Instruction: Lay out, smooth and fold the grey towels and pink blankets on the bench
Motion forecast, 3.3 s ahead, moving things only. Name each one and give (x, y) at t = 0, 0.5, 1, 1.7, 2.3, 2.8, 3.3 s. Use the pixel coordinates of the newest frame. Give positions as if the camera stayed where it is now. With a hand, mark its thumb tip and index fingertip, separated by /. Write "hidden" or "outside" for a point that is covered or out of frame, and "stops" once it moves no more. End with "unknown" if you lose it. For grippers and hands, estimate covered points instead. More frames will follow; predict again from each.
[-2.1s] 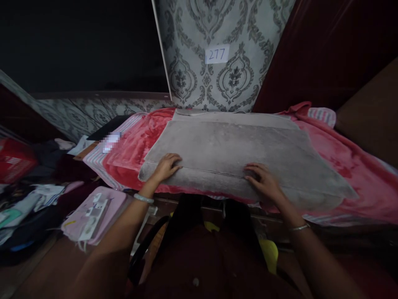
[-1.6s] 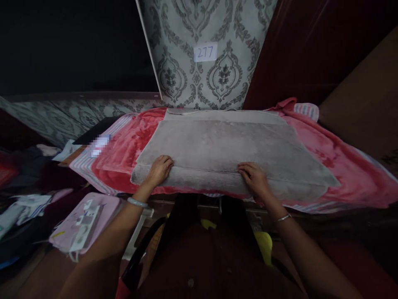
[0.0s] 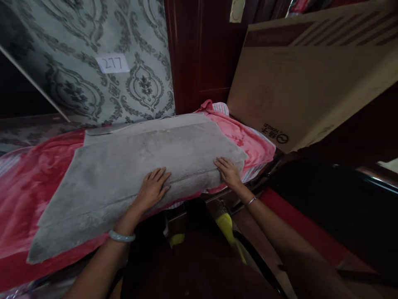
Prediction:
left hand: (167, 185)/(170, 174) (165, 182)/(169, 175) (163, 172)/(164, 163) (126, 171)/(122, 163) (116, 155)/(113, 150) (105, 151)/(95, 150) (143, 142)/(142, 136)
right hand: (218, 167)/(212, 162) (221, 166)/(217, 165) (201, 161)/(197, 153) (193, 157)/(191, 152) (187, 140)/(185, 136) (208, 130)/(210, 128) (187, 129)/(188, 126)

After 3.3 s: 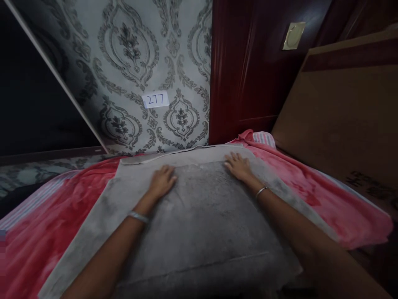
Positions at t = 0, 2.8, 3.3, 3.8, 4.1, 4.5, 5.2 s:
left hand: (174, 178)/(174, 170) (142, 190)/(139, 185) unknown
right hand: (226, 164)/(225, 159) (239, 176)/(240, 168) (279, 199)/(280, 188) (283, 209)/(278, 196) (239, 227)/(231, 210) (248, 243)/(238, 220) (250, 246)/(241, 223)

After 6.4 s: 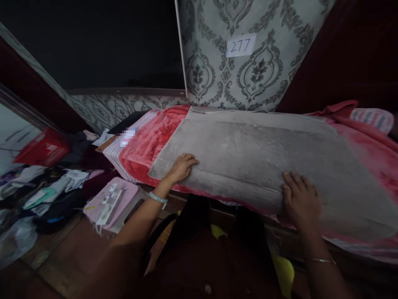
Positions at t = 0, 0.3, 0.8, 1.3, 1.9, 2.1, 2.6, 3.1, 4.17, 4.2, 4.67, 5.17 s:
grey plush towel: (252, 159) (252, 159) (252, 159) (252, 159) (252, 159) (252, 159) (252, 159) (254, 154) (245, 154) (245, 154) (248, 158) (248, 158)
left hand: (184, 167)/(197, 162) (181, 169)/(191, 168) (194, 172)/(205, 169) (217, 164)/(219, 155) (216, 164)/(219, 156) (217, 164)/(219, 157) (247, 170)/(253, 164) (261, 183)/(267, 184) (226, 169)/(228, 166) (225, 169)/(228, 167) (197, 156)/(196, 147) (172, 165)/(173, 162)
right hand: (284, 184)/(282, 173) (284, 184)/(283, 173) (284, 184)/(282, 171) (283, 184)/(281, 172) (335, 199)/(319, 190) (303, 185)/(289, 174) (309, 186)/(295, 176) (311, 189)/(300, 185) (307, 191)/(298, 187) (308, 191)/(299, 188) (275, 176)/(274, 165) (275, 187)/(273, 173)

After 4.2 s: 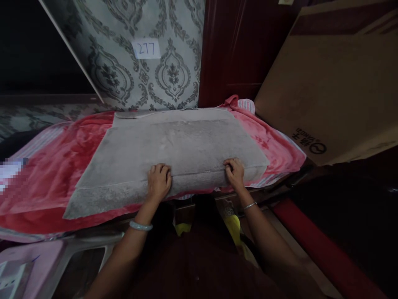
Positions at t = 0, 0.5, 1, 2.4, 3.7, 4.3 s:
left hand: (168, 173)/(170, 170) (136, 171)/(132, 162) (103, 194)/(103, 190) unknown
right hand: (227, 166)/(223, 166) (207, 164)/(205, 155) (210, 172)/(207, 161) (207, 169)/(204, 160) (200, 145)/(195, 137) (202, 144)/(198, 136)

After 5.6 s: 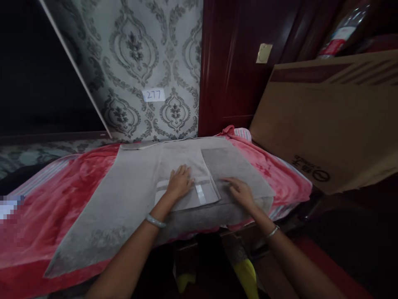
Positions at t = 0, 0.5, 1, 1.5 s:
left hand: (190, 181)/(190, 170) (205, 184)/(205, 173) stops
right hand: (230, 189)/(220, 182) (255, 175)/(254, 175) (269, 182)/(268, 186) (265, 188)/(268, 191)

